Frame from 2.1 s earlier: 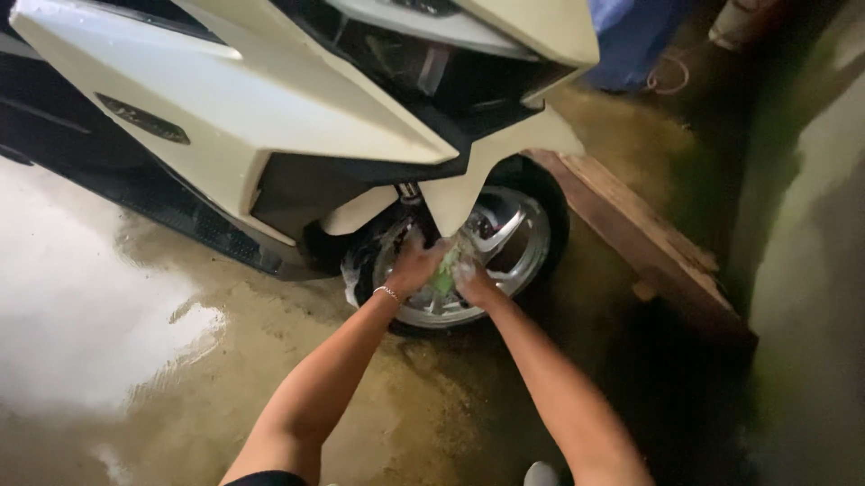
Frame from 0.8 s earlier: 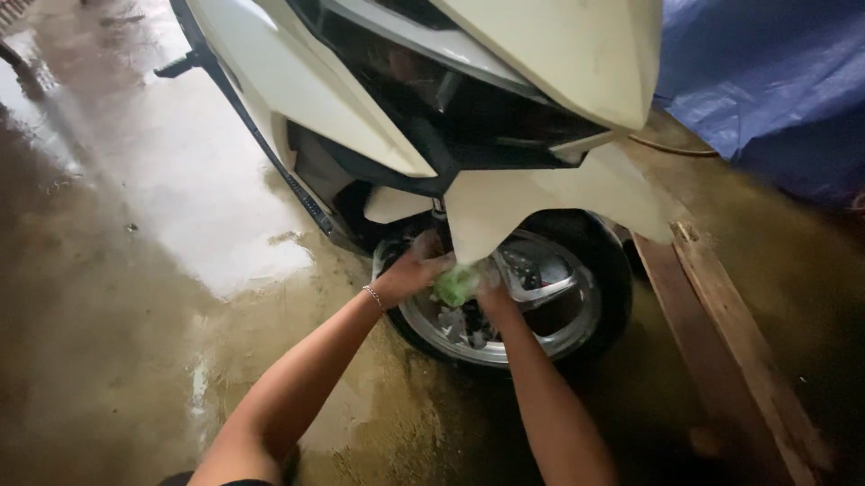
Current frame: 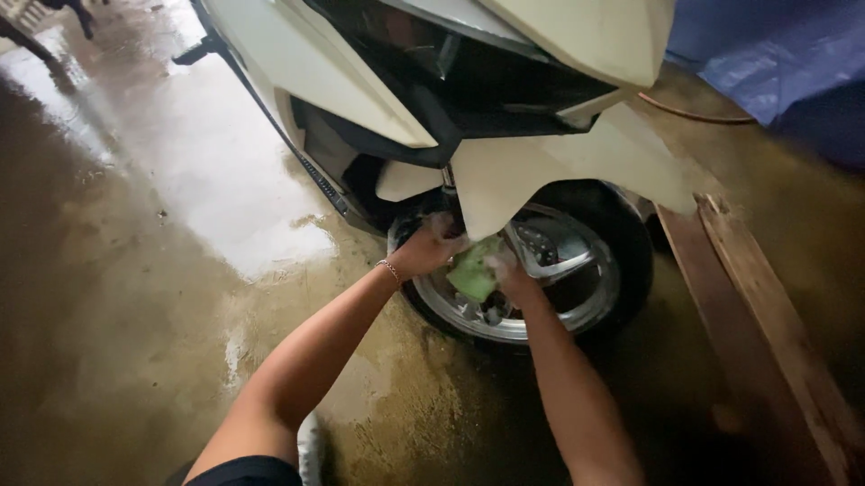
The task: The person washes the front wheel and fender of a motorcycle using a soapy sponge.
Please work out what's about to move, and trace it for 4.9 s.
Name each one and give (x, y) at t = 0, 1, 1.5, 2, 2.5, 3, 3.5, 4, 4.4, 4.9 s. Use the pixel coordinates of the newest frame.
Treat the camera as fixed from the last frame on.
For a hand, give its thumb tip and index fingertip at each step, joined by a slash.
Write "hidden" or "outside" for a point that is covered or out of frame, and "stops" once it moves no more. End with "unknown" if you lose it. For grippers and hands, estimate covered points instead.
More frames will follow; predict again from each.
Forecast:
green soapy sponge: (474, 270) (505, 285) (489, 284) (497, 287) (476, 296) (500, 303) (506, 290) (499, 295) (513, 297) (520, 303)
left hand: (460, 233)/(463, 234) (486, 260)/(487, 245) (487, 268)/(481, 232) (488, 259)/(475, 226) (483, 256)/(470, 230) (478, 262)/(473, 230) (465, 283)/(463, 279) (482, 290)/(486, 281) (486, 294)/(492, 277) (488, 303)/(472, 302)
right hand: (473, 267)/(480, 247) (498, 297)/(512, 296) (479, 293)/(511, 251) (495, 286)/(498, 263) (475, 296)/(487, 262) (512, 307)/(507, 294) (511, 290)/(518, 277) (506, 300)/(510, 280) (526, 299)/(520, 272) (538, 310)/(524, 278)

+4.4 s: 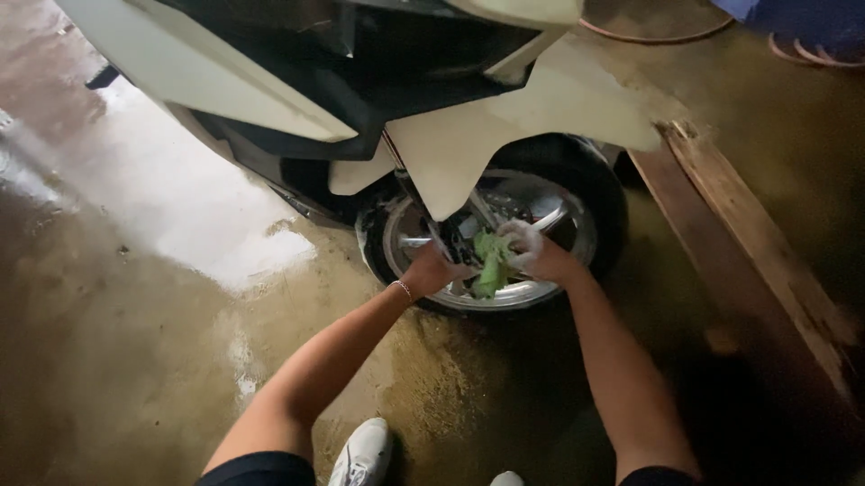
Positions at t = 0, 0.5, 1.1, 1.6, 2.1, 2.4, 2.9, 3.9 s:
green soapy sponge: (492, 259) (500, 265) (492, 268) (493, 269) (501, 280) (505, 272) (508, 246) (494, 245)
left hand: (463, 262)/(466, 244) (467, 270)/(451, 272) (483, 290)/(475, 268) (477, 283)/(468, 274) (485, 288)/(476, 281) (489, 280)/(480, 271) (479, 253)/(477, 258) (470, 258)/(462, 261)
right hand: (504, 259)/(495, 233) (518, 267)/(500, 239) (490, 257)/(486, 239) (500, 276)/(497, 241) (504, 281)/(498, 247) (508, 265)/(516, 239) (513, 248)/(513, 232) (494, 265)/(494, 229)

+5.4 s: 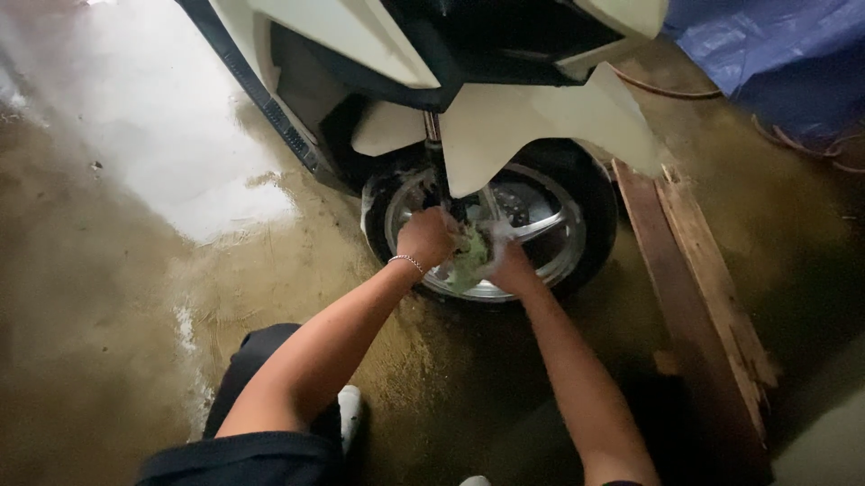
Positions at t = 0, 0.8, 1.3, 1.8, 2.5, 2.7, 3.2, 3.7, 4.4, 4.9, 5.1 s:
green soapy sponge: (469, 255) (466, 252) (491, 251) (481, 261) (480, 269) (476, 268) (472, 263) (458, 251) (460, 247) (474, 244) (479, 231)
left hand: (452, 235)/(440, 233) (466, 229)/(451, 226) (470, 230)/(452, 217) (476, 248)/(460, 216) (462, 258)/(439, 242) (464, 245)/(461, 241) (466, 242)/(461, 233) (452, 248)/(451, 239) (441, 231)/(438, 230) (472, 238)/(456, 215) (477, 228)/(460, 214)
right hand: (475, 264)/(477, 236) (463, 260)/(474, 256) (471, 259)/(485, 240) (500, 269)/(499, 243) (496, 257)/(501, 257) (483, 269)/(502, 250) (478, 264)/(510, 249) (457, 260)/(487, 235) (464, 255)/(474, 229) (475, 254)/(479, 226) (473, 247)/(492, 241)

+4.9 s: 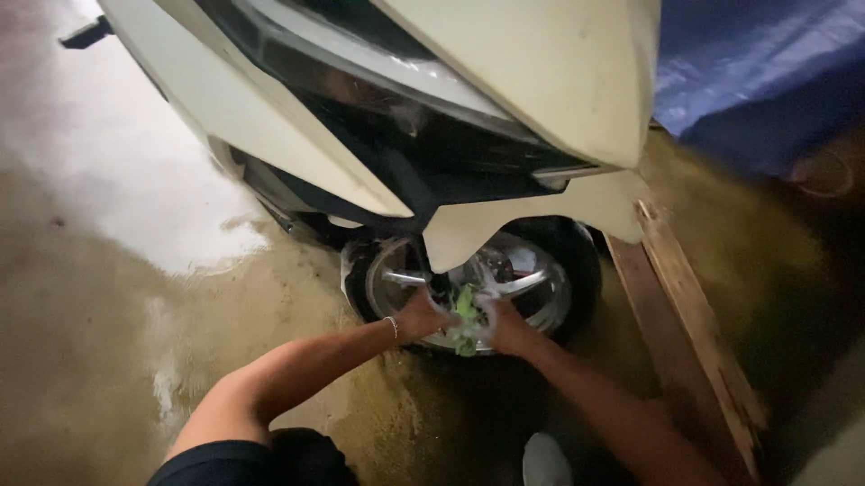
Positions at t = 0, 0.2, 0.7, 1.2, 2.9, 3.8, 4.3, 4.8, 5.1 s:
green soapy sponge: (465, 316) (470, 311) (479, 311) (504, 304) (450, 307) (437, 314) (450, 314) (449, 296) (463, 316)
left hand: (464, 318)/(444, 286) (469, 311)/(449, 290) (465, 303)/(450, 279) (493, 288)/(472, 289) (449, 303)/(444, 286) (431, 320)/(433, 313) (437, 316)/(438, 309) (429, 306)/(427, 311) (449, 321)/(432, 320)
right hand: (467, 329)/(468, 295) (465, 329)/(484, 319) (479, 293)/(502, 298) (496, 286)/(520, 282) (470, 303)/(453, 277) (450, 304)/(446, 296) (450, 308)/(463, 297) (465, 300)/(465, 306) (479, 306)/(469, 289)

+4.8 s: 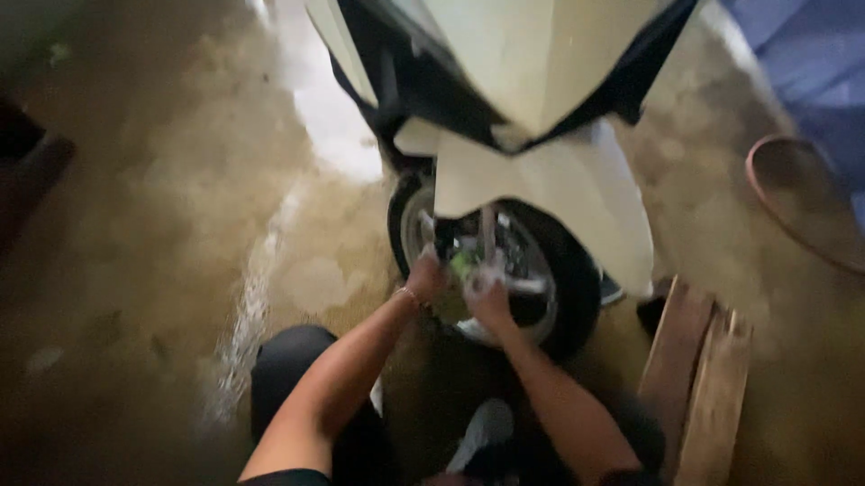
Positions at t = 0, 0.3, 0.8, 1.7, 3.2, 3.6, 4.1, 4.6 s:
green soapy sponge: (461, 267) (460, 290) (458, 293) stops
left hand: (445, 273)/(441, 277) (447, 287)/(435, 279) (443, 290)/(448, 284) (440, 291)/(434, 292) (444, 316)/(441, 299) stops
right hand: (472, 280)/(470, 286) (479, 290)/(481, 272) (469, 308)/(470, 279) (466, 330)/(465, 312) (463, 308)/(469, 304) (464, 316)/(471, 294) (460, 332)/(472, 296) (459, 305)/(466, 292)

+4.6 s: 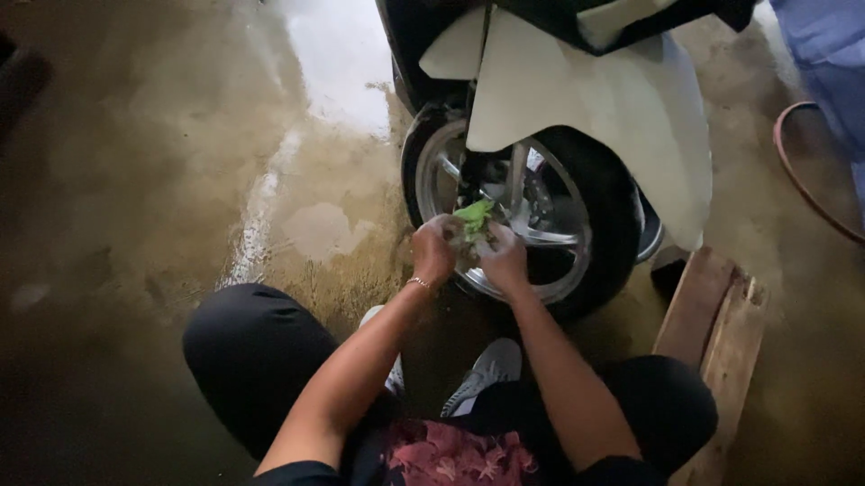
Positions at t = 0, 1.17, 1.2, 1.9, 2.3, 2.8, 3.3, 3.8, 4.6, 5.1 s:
green soapy sponge: (473, 221) (469, 219) (470, 220) (472, 214) (477, 205) (476, 206) (501, 212) (491, 221) (481, 220) (477, 224)
left hand: (456, 238)/(460, 226) (453, 227)/(453, 204) (454, 227)/(454, 207) (451, 229)/(461, 204) (449, 207)/(455, 198) (452, 219)/(453, 194) (457, 220)/(446, 204) (454, 237)/(445, 218) (447, 205)/(443, 203) (440, 227)/(439, 232)
right hand: (476, 235)/(484, 223) (482, 238)/(489, 213) (479, 237)/(486, 212) (480, 244)/(482, 212) (498, 214)/(487, 202) (489, 221)/(489, 219) (512, 223)/(522, 214) (495, 239)/(508, 232) (500, 240)/(505, 217) (487, 244)/(490, 226)

